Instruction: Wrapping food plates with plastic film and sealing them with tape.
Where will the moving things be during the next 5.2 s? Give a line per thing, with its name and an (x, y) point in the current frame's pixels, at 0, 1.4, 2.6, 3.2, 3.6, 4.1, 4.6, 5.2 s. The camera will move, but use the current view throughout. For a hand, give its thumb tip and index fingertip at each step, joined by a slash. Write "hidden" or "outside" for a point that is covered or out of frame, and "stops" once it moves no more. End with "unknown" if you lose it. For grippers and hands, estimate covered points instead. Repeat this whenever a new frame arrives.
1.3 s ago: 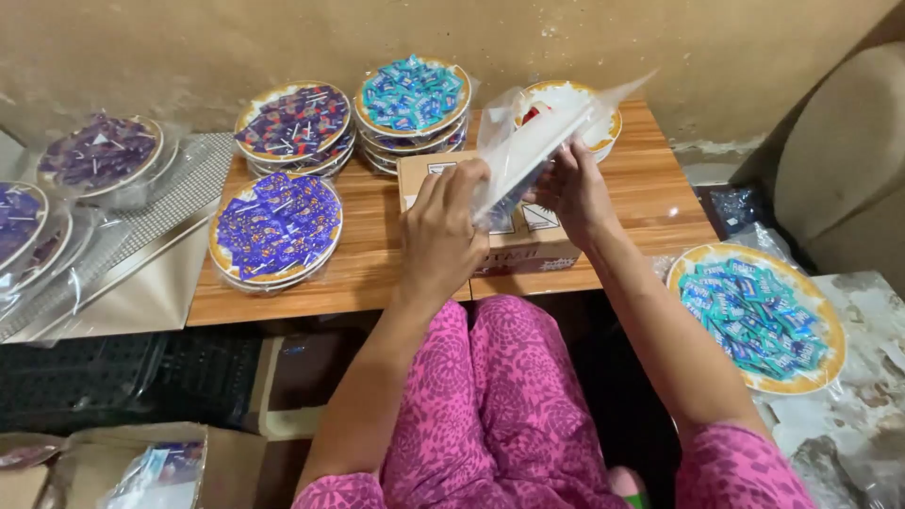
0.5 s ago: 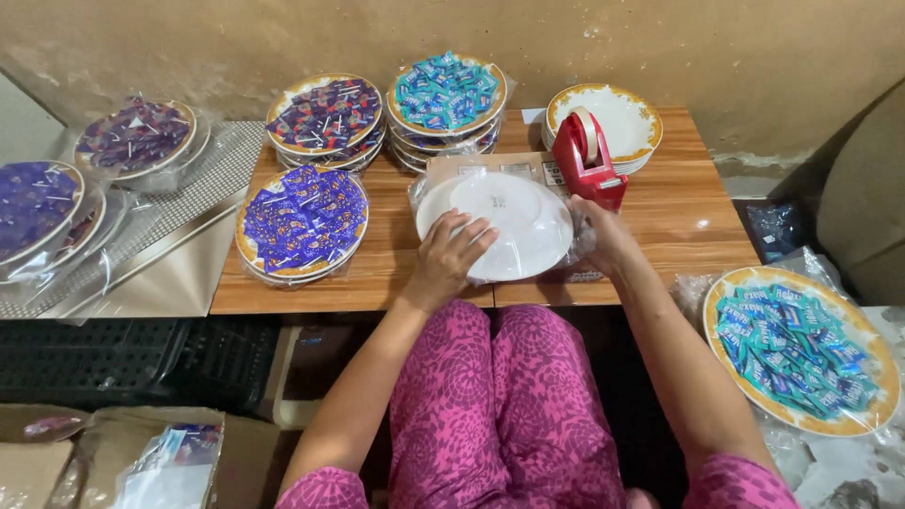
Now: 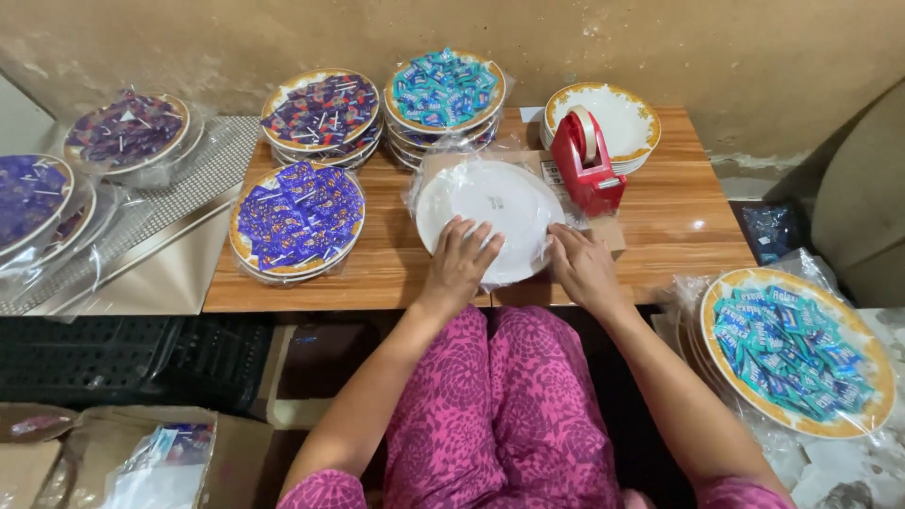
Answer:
clear plastic wrapping bag: (495, 222) (488, 220) (491, 274) (491, 264) (492, 266) (491, 272) (489, 279) (489, 283)
left hand: (482, 252)/(500, 237) (454, 230)/(442, 214) (483, 251)/(495, 238) (504, 264)/(516, 241) (424, 271)/(408, 260) (418, 315)/(409, 295) (401, 348)/(399, 333) (422, 376)/(410, 344)
right hand: (550, 240)/(545, 229) (562, 209)/(553, 207) (609, 272)/(567, 274) (566, 319)/(563, 307) (581, 251)/(560, 275) (564, 301)/(563, 303) (589, 345)/(593, 304) (582, 358)/(587, 345)

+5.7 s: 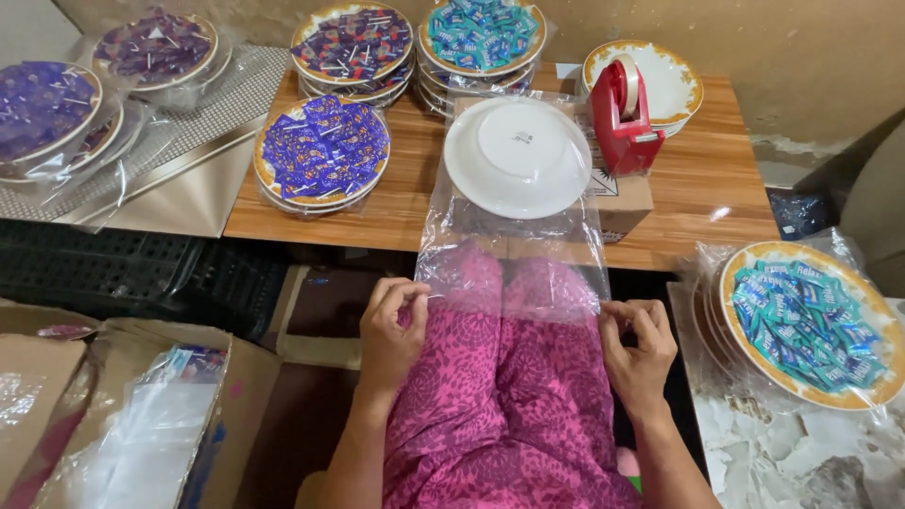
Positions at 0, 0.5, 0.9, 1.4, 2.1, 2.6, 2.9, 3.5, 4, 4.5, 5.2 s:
clear plastic wrapping bag: (515, 219) (515, 223) (514, 222) (518, 211) (518, 201) (513, 204) (512, 201) (510, 205) (505, 192) stops
left hand: (422, 299)/(429, 289) (420, 305)/(428, 300) (453, 232)/(471, 208) (529, 227)/(531, 211) (518, 222)/(517, 212) (440, 242)/(422, 197) (428, 242)/(411, 208) (509, 297)/(522, 261) (493, 257)/(496, 251) (492, 245)/(460, 203) (518, 274)/(489, 207)
right hand: (610, 310)/(606, 305) (599, 325)/(597, 314) (602, 294)/(633, 240) (583, 237)/(580, 200) (580, 222)/(563, 197) (580, 230)/(573, 190) (572, 224)/(565, 209) (584, 216)/(570, 207) (570, 200)/(567, 194) (556, 198)/(554, 189) (553, 200)/(556, 185)

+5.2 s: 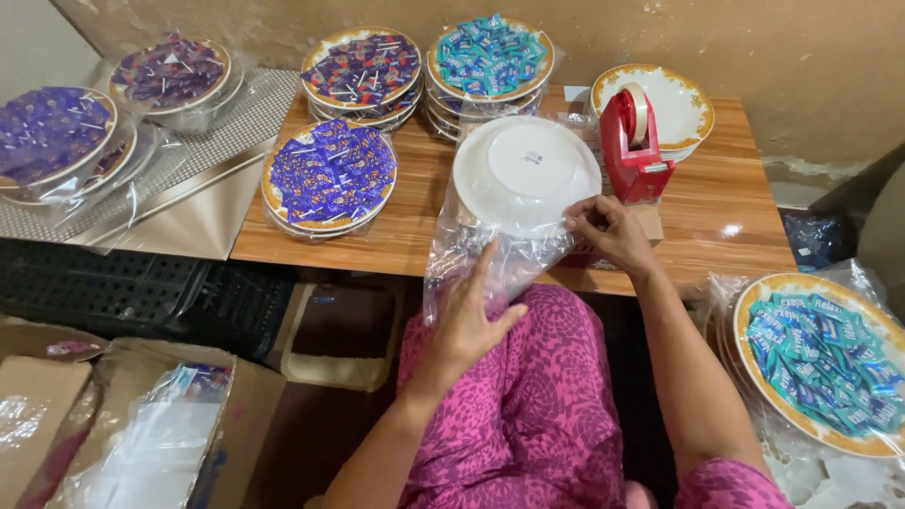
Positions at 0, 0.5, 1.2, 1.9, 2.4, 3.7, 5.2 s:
clear plastic wrapping bag: (512, 221) (510, 223) (512, 220) (517, 208) (515, 211) (526, 207) (532, 202)
left hand: (525, 307)/(496, 238) (500, 317)/(500, 311) (508, 295)/(496, 291) (502, 263)/(504, 267) (482, 236)/(486, 234) (477, 260)/(501, 238) (514, 230)/(521, 237)
right hand: (562, 227)/(565, 213) (558, 227)/(569, 218) (554, 247)/(536, 240) (564, 236)/(564, 231) (561, 226)/(563, 213) (568, 242)/(557, 228) (553, 250)/(543, 249)

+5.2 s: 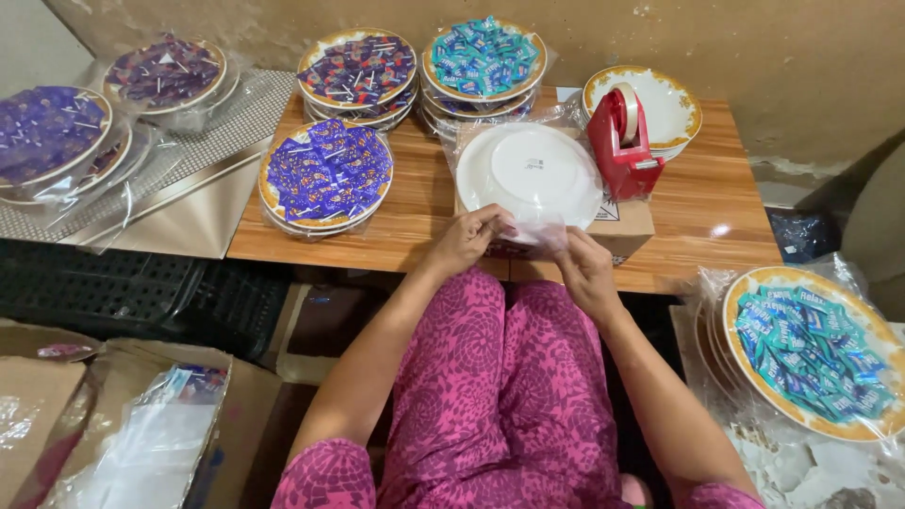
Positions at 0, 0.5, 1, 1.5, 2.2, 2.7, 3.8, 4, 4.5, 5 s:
left hand: (512, 222)/(519, 230) (517, 217)/(523, 220) (533, 222)/(536, 214) (515, 205)/(520, 210) (525, 211)/(540, 190) (548, 187)/(544, 200) (529, 240)/(531, 211) (538, 245)/(534, 216) (542, 244)/(538, 222) (546, 232)/(543, 226)
right hand: (550, 243)/(540, 242) (569, 209)/(553, 213) (543, 236)/(547, 228) (550, 232)/(536, 230) (547, 229)/(538, 239) (552, 217)/(537, 220) (546, 243)/(559, 200) (559, 247)/(566, 223) (560, 231)/(555, 221) (554, 229)/(565, 216)

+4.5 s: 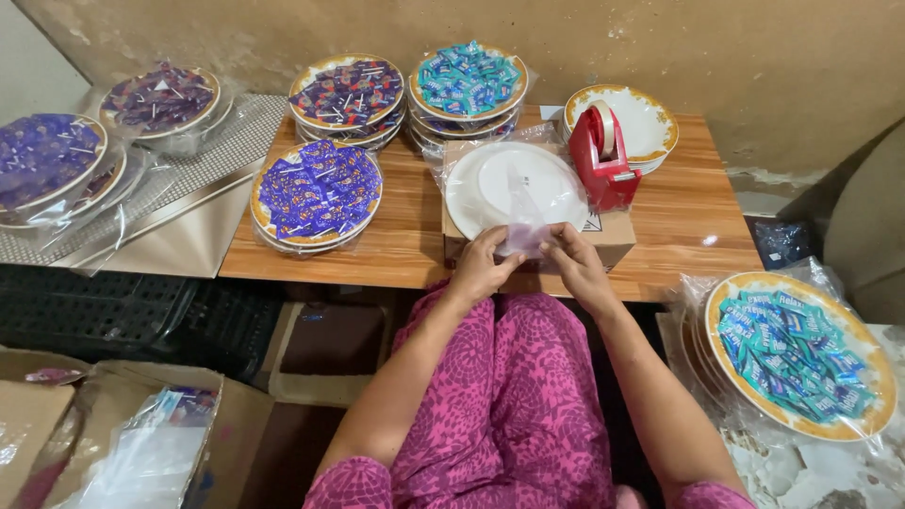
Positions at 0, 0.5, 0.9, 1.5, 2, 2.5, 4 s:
left hand: (526, 257)/(521, 235) (530, 245)/(526, 239) (528, 244)/(530, 244) (533, 250)/(527, 234) (515, 258)/(506, 244) (523, 251)/(509, 241) (522, 207)/(523, 198)
right hand: (543, 244)/(538, 235) (537, 242)/(547, 229) (527, 189)/(529, 195) (545, 259)/(548, 252) (538, 249)/(534, 244) (530, 238)/(534, 225) (534, 197)/(543, 187)

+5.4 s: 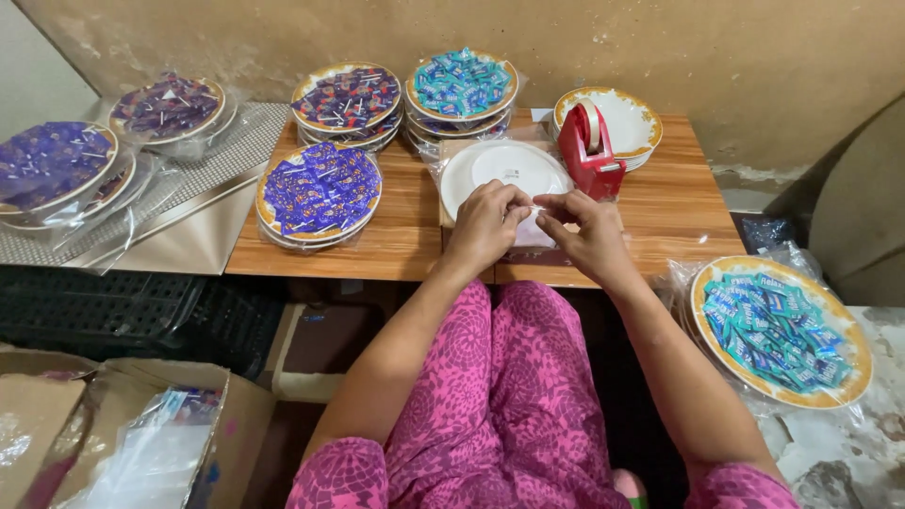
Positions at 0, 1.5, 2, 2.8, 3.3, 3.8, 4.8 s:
left hand: (529, 212)/(530, 207) (528, 211)/(529, 204) (528, 232)/(525, 217) (518, 214)/(516, 209) (514, 230)/(509, 219) (506, 214)/(498, 219) (506, 232)/(484, 224)
right hand: (538, 219)/(537, 199) (537, 215)/(534, 208) (534, 226)/(534, 221) (531, 233)/(530, 219) (528, 226)/(529, 217) (534, 215)/(541, 207) (534, 211)/(539, 210)

